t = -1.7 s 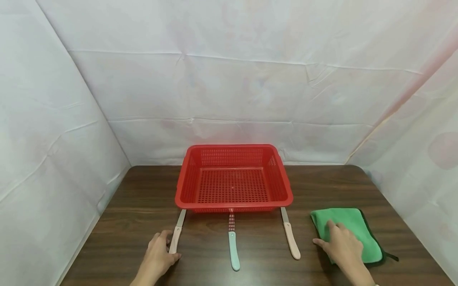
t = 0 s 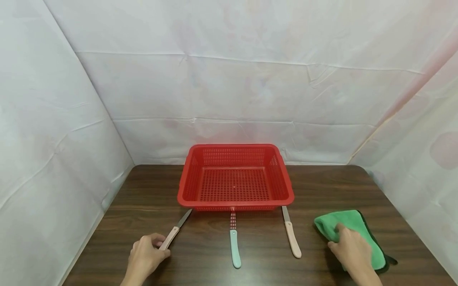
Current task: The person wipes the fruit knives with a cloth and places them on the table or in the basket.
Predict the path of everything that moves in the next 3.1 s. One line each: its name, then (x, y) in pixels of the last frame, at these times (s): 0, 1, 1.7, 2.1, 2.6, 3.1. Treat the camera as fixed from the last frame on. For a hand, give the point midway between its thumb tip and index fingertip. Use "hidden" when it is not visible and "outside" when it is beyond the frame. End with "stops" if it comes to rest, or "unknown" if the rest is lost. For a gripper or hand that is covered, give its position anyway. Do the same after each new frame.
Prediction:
pink-handled fruit knife: (173, 232) (173, 234) (183, 232) (194, 234) (203, 233) (214, 232)
green cloth: (353, 234) (351, 234) (346, 229) (343, 228) (336, 229) (321, 223)
left hand: (163, 250) (158, 246) (163, 241) (172, 241) (179, 240) (187, 240)
right hand: (335, 238) (341, 240) (347, 234) (345, 231) (343, 228) (333, 226)

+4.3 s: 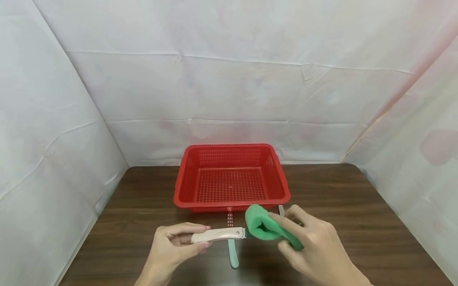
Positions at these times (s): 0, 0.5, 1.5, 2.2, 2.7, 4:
pink-handled fruit knife: (235, 233) (230, 228) (227, 222) (230, 223) (229, 224) (222, 218)
green cloth: (270, 226) (254, 224) (268, 223) (270, 213) (253, 219) (277, 216)
left hand: (205, 241) (205, 232) (198, 227) (201, 228) (203, 229) (192, 225)
right hand: (278, 229) (259, 233) (276, 229) (278, 215) (263, 224) (291, 218)

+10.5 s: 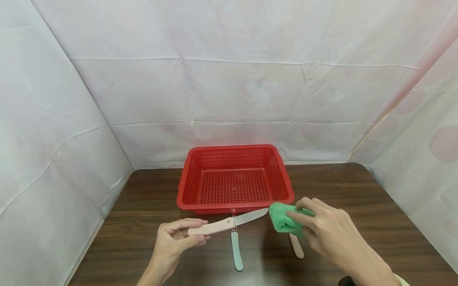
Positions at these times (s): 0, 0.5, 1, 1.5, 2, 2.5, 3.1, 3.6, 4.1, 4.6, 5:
green cloth: (286, 218) (281, 206) (254, 223) (258, 225) (270, 224) (270, 214) (251, 224) (259, 225) (271, 223) (270, 214) (259, 213)
right hand: (300, 221) (294, 209) (262, 225) (264, 230) (279, 227) (280, 219) (260, 225) (268, 227) (282, 225) (282, 218) (271, 217)

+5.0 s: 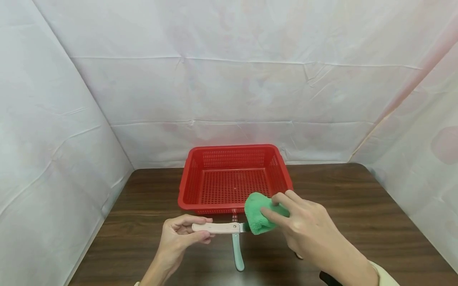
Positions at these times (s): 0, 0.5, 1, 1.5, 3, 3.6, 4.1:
pink-handled fruit knife: (232, 228) (234, 227) (233, 230) (229, 232) (232, 230) (226, 228) (222, 219)
green cloth: (262, 213) (254, 222) (270, 225) (276, 223) (261, 227) (281, 225) (286, 227)
left hand: (204, 231) (207, 230) (204, 233) (200, 235) (204, 234) (198, 232) (195, 223)
right hand: (274, 217) (263, 224) (279, 227) (286, 226) (271, 230) (292, 230) (297, 230)

